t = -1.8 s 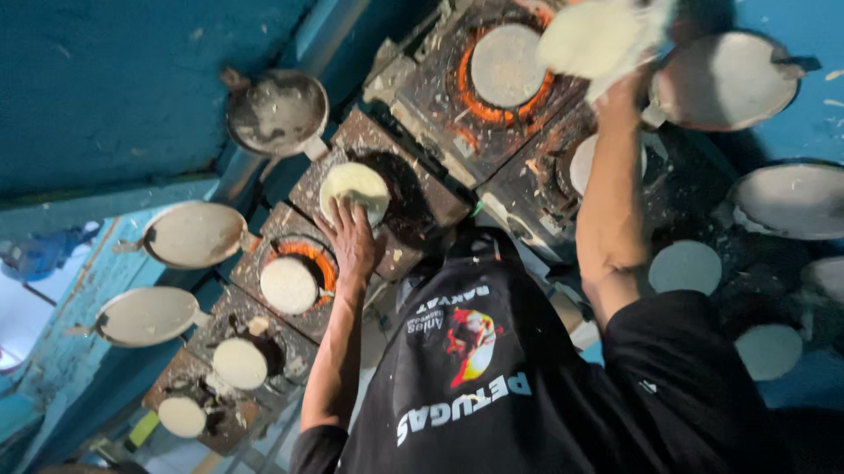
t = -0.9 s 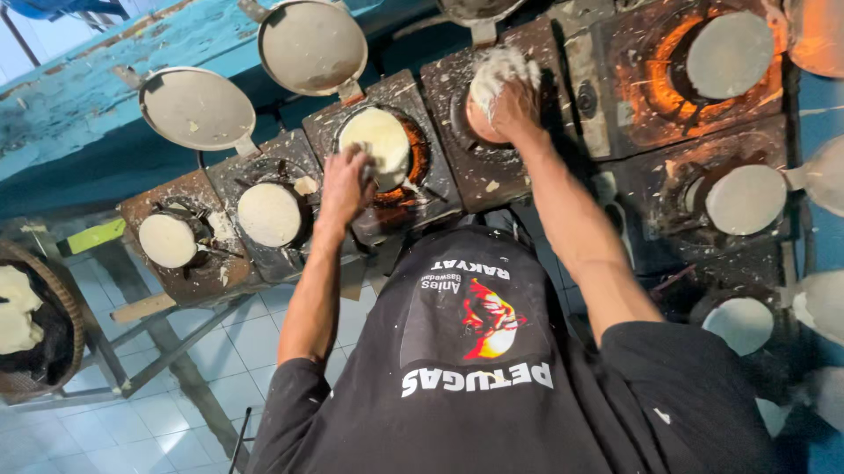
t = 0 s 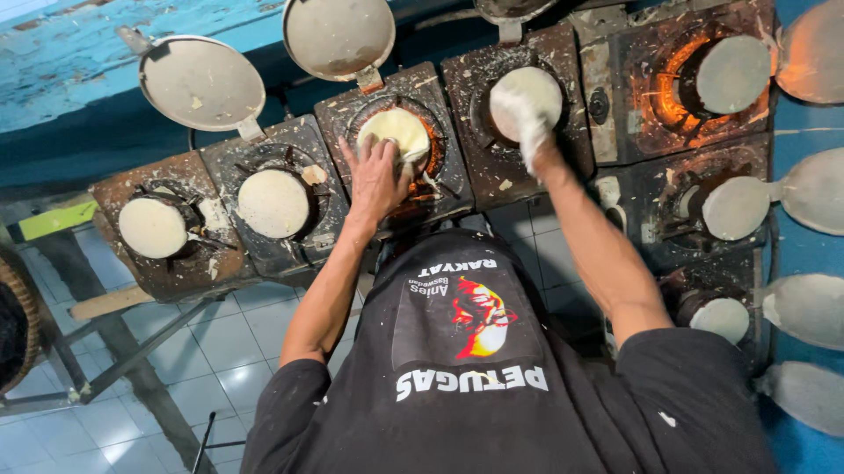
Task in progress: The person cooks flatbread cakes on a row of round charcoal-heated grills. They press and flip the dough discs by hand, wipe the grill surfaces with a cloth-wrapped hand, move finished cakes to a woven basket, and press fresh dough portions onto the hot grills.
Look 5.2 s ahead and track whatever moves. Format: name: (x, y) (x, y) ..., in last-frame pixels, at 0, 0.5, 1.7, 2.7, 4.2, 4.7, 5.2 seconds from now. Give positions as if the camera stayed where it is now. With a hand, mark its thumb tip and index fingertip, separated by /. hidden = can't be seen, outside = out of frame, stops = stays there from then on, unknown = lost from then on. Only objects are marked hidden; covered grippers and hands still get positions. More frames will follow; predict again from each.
sticky white dough lump: (524, 116) (546, 88) (471, 134) (379, 168) (419, 113) (406, 148) (291, 181)
stack of thin pale flatbreads: (393, 140) (390, 143) (332, 124) (275, 196) (274, 199) (236, 182) (145, 221)
left hand: (407, 171)/(395, 149) (405, 191)/(400, 161) (322, 143)/(306, 126) (307, 219)/(288, 203) (321, 228)/(291, 208) (237, 206)/(231, 191) (166, 251)/(155, 235)
right hand: (522, 111)/(520, 81) (518, 92)/(531, 68) (482, 119)/(456, 115) (368, 178)/(357, 162) (436, 105)/(416, 91) (416, 119)/(389, 119) (284, 204)/(292, 203)

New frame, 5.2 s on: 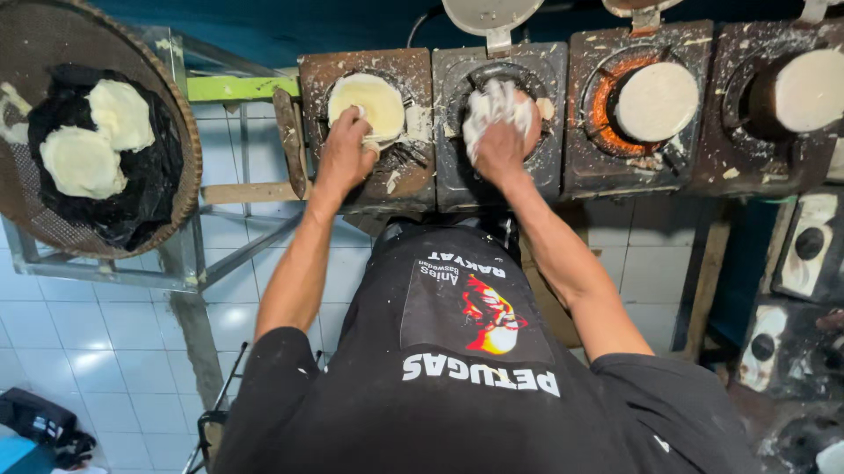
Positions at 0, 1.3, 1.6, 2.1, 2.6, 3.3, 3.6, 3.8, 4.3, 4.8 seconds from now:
sticky white dough lump: (496, 113) (506, 108) (609, 63) (596, 126) (534, 165) (437, 168) (419, 168) (395, 177) (423, 194) (397, 132)
stack of thin pale flatbreads: (365, 108) (368, 111) (367, 109) (368, 116) (296, 87) (132, 108) (135, 111) (133, 109) (128, 109) (121, 116)
left hand: (371, 146)/(368, 126) (391, 153)/(380, 132) (382, 150)/(376, 126) (392, 160)/(380, 132) (282, 103)/(290, 84) (113, 125)/(88, 112) (135, 132)/(93, 113) (138, 133)/(96, 109) (147, 128)/(121, 95) (258, 138)/(256, 116)
right hand: (480, 135)/(484, 137) (489, 118)/(493, 104) (619, 51)/(605, 41) (636, 109)/(618, 102) (561, 124)/(525, 112) (462, 146)/(430, 134) (437, 148)/(412, 133) (399, 155)/(396, 136) (457, 170)/(425, 163) (393, 126)/(392, 122)

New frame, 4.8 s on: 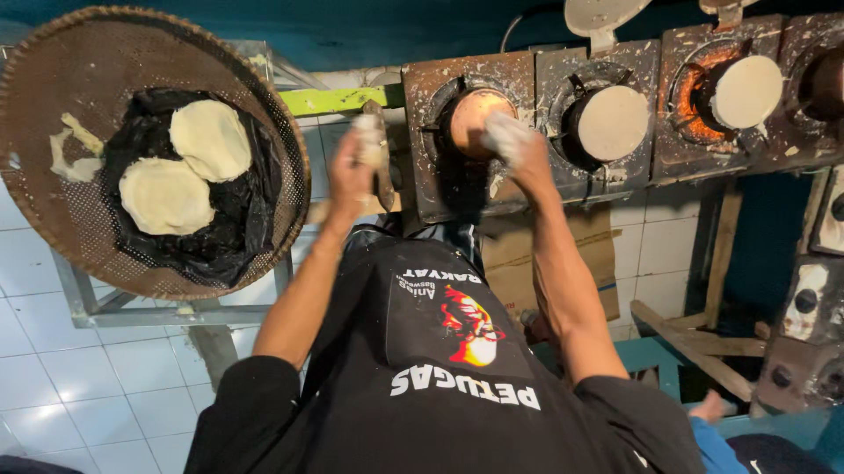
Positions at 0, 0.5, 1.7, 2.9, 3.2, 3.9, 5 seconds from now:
sticky white dough lump: (506, 136) (504, 107) (474, 122) (585, 216) (604, 229) (587, 228) (592, 230)
torn crumpled flatbread: hidden hidden hidden (470, 123) (452, 97) (454, 94) outside
left hand: (360, 152)/(355, 129) (406, 147)/(427, 140) (411, 149)/(420, 143) (445, 152)/(471, 108) (435, 108)/(436, 60) (447, 85)/(454, 31) outside
right hand: (505, 130)/(498, 126) (474, 137)/(476, 125) (478, 130)/(485, 114) (622, 199)/(587, 186) (642, 217)/(612, 196) (623, 213)/(598, 200) (627, 222)/(598, 200)

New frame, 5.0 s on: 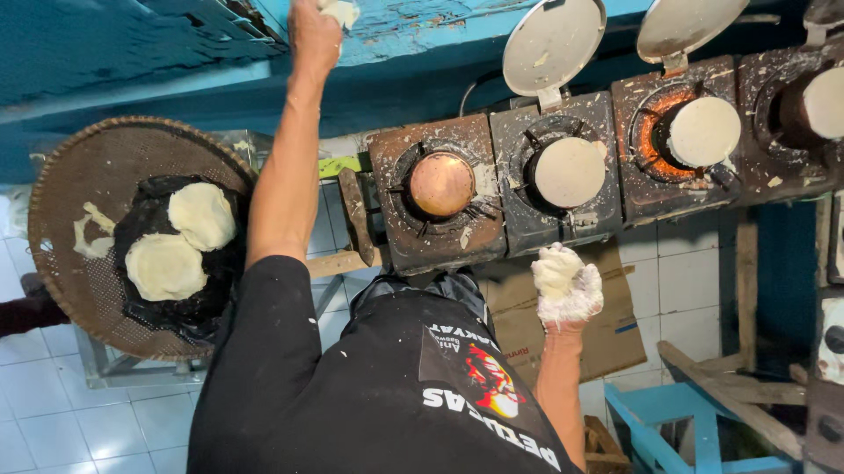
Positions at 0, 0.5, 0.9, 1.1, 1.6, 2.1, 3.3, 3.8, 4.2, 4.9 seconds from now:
sticky white dough lump: (563, 279) (566, 259) (452, 184) (442, 189) (431, 205) (426, 205) outside outside outside outside
torn crumpled flatbread: (339, 12) (364, 36) (325, 141) (345, 244) (371, 340) (389, 345) outside outside outside outside
left hand: (336, 7)/outside (362, 34)/(362, 18) (322, 147)/(316, 117) (331, 246)/(337, 227) (368, 336)/(389, 322) (382, 340)/(397, 312) (482, 467)/(505, 459) outside outside outside
right hand: (596, 271)/(567, 249) (591, 248)/(566, 232) (440, 191)/(439, 178) (434, 217)/(429, 201) (426, 212)/(427, 194) (412, 214)/(415, 190) outside outside outside outside

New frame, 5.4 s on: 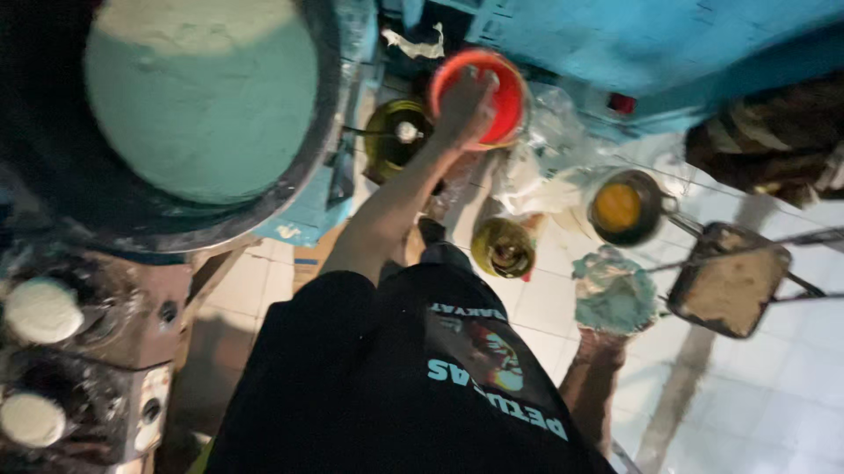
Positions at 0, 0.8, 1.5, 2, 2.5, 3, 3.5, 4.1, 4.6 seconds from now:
sticky white dough lump: hidden hidden hidden (229, 149) outside (115, 44) (83, 98) (22, 258) (47, 311)
stack of thin pale flatbreads: (42, 311) (42, 311) (42, 311) (42, 311) (42, 311) (37, 301) (34, 304) outside (24, 414)
left hand: (493, 98)/(494, 75) (284, 296)/(282, 287) (271, 369)/(276, 364) (206, 355)/(214, 345) (178, 361)/(185, 351) (62, 294)/(25, 299) (6, 300)/outside outside (30, 429)/(7, 425)
right hand: (646, 274)/(620, 262) (299, 45)/(289, 26) (201, 76)/(178, 79) (216, 151)/(221, 148) outside (70, 34)/(57, 8) (50, 87)/(36, 66) (15, 274)/(2, 266) (63, 331)/(51, 325)

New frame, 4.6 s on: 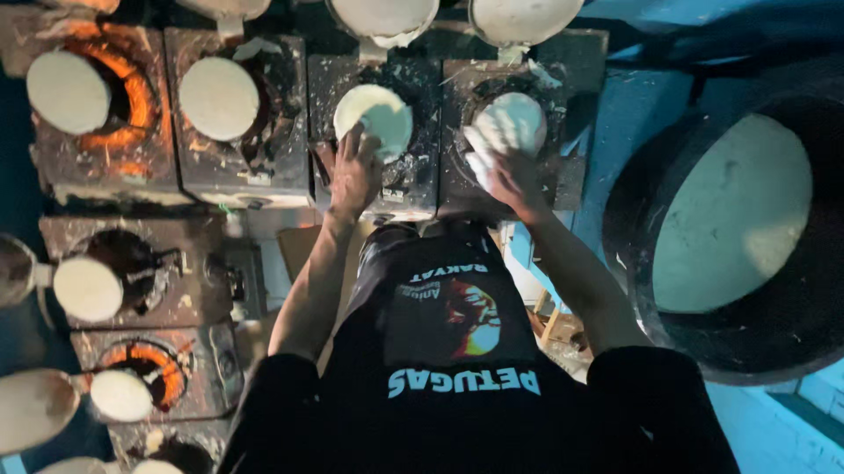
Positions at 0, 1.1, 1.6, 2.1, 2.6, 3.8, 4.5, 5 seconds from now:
sticky white dough lump: (501, 138) (564, 90) (619, 99) (422, 127) (386, 127) (378, 125) (450, 85) (255, 79)
stack of thin pale flatbreads: (372, 122) (375, 120) (374, 122) (265, 56) (216, 94) (222, 97) (191, 74) outside
left hand: (378, 156)/(380, 134) (411, 140)/(394, 112) (412, 162)/(390, 118) (245, 72)/(230, 38) (218, 128)/(215, 108) (217, 137)/(224, 102) (155, 99)/(142, 71) (11, 271)/outside
right hand: (479, 154)/(479, 135) (552, 105)/(559, 87) (603, 95)/(609, 80) (414, 116)/(416, 99) (364, 141)/(364, 116) (366, 135)/(378, 122) (454, 56)/(449, 43) (233, 74)/(226, 43)

